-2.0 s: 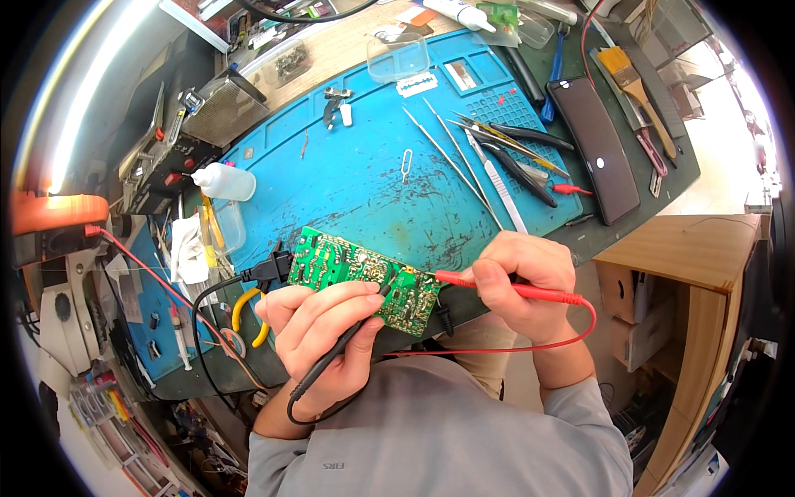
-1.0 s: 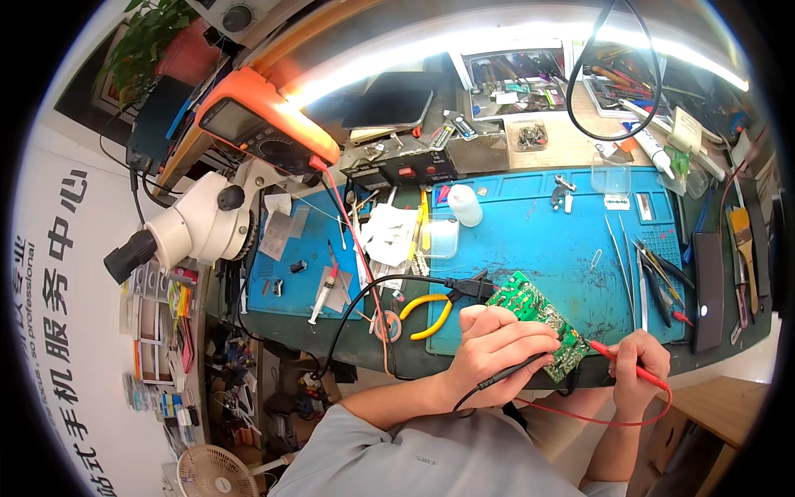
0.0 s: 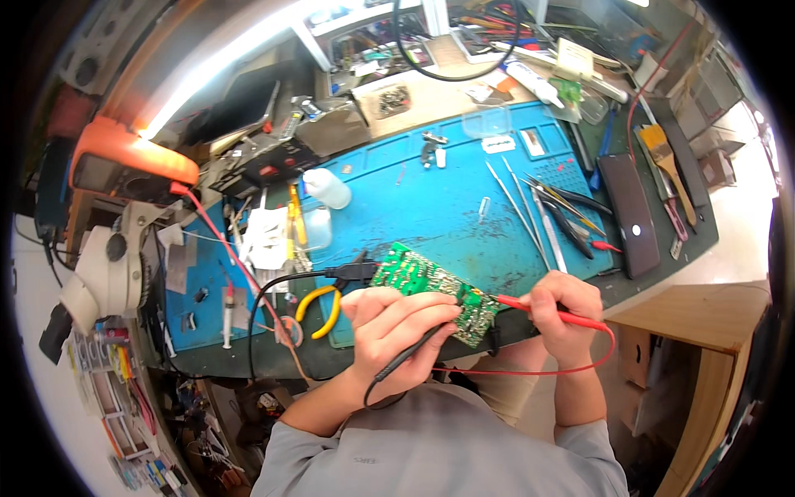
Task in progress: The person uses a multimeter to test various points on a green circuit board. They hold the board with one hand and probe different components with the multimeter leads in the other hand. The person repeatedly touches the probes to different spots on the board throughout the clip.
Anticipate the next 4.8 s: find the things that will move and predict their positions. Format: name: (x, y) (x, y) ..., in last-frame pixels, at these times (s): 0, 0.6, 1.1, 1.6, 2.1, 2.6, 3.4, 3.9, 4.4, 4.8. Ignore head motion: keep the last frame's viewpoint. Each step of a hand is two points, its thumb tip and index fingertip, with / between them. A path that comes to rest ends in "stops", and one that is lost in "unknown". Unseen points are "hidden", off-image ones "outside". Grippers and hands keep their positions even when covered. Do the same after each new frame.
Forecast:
black multimeter probe: (407, 352) (408, 365) (420, 372) (414, 371) (421, 362) (420, 362) (438, 357) (417, 365) (409, 357) (405, 358)
left hand: (451, 323)/(451, 312) (451, 338)/(455, 327) (462, 343)/(475, 330) (457, 338)/(473, 328) (463, 335)/(467, 327) (461, 333)/(467, 327) (469, 334)/(477, 323) (457, 334)/(465, 328) (452, 325)/(455, 318) (454, 324)/(455, 319)
right hand: (533, 292)/(533, 304) (529, 293)/(532, 307) (524, 292)/(532, 309) (526, 292)/(530, 307) (529, 294)/(532, 307) (527, 292)/(532, 305) (539, 288)/(539, 303) stops

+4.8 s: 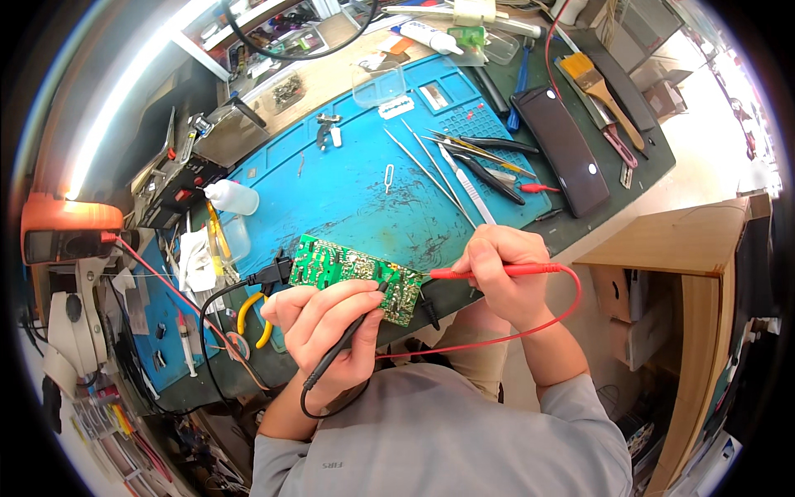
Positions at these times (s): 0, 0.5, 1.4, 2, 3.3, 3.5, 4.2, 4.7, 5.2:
red multimeter probe: (503, 271) (493, 272) (470, 270) (498, 272) (507, 272) (511, 272) stops
black multimeter probe: (334, 350) (333, 336) (326, 328) (284, 368) (306, 367) stops
left hand: (378, 305)/(376, 300) (368, 303)/(362, 296) (353, 304)/(337, 292) (308, 342)/(294, 331) (332, 349)/(321, 332) (334, 347)/(325, 332) (343, 333)/(335, 325) (338, 333)/(332, 324) (336, 337)/(329, 329)
right hand: (471, 244)/(471, 270) (457, 249)/(476, 271) (449, 249)/(467, 269) (464, 246)/(474, 266) (483, 240)/(474, 267) (487, 240)/(477, 266) (492, 234)/(485, 262) (491, 236)/(483, 263) (485, 241)/(475, 265)

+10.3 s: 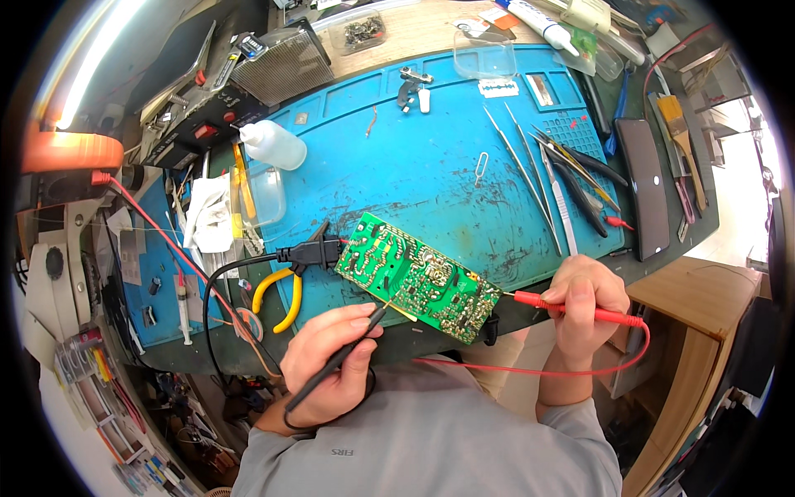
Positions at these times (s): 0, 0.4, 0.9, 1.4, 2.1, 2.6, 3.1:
red multimeter probe: (584, 312) (583, 310) (582, 312) (584, 313) (585, 298) (582, 295) (579, 306)
black multimeter probe: (339, 355) (333, 336) (339, 339) (344, 337) (355, 335) (354, 335) (343, 340)
left hand: (373, 340)/(363, 323) (372, 319)/(358, 301) (384, 312)/(375, 302) (388, 310)/(381, 298) (396, 302)/(392, 292) (395, 302)/(392, 293) (390, 304)/(385, 295)
right hand: (569, 282)/(555, 297) (568, 278)/(553, 296) (567, 280)/(551, 298) (568, 280)/(553, 298) (574, 265)/(557, 288) (572, 263)/(554, 286) (564, 274)/(546, 291)

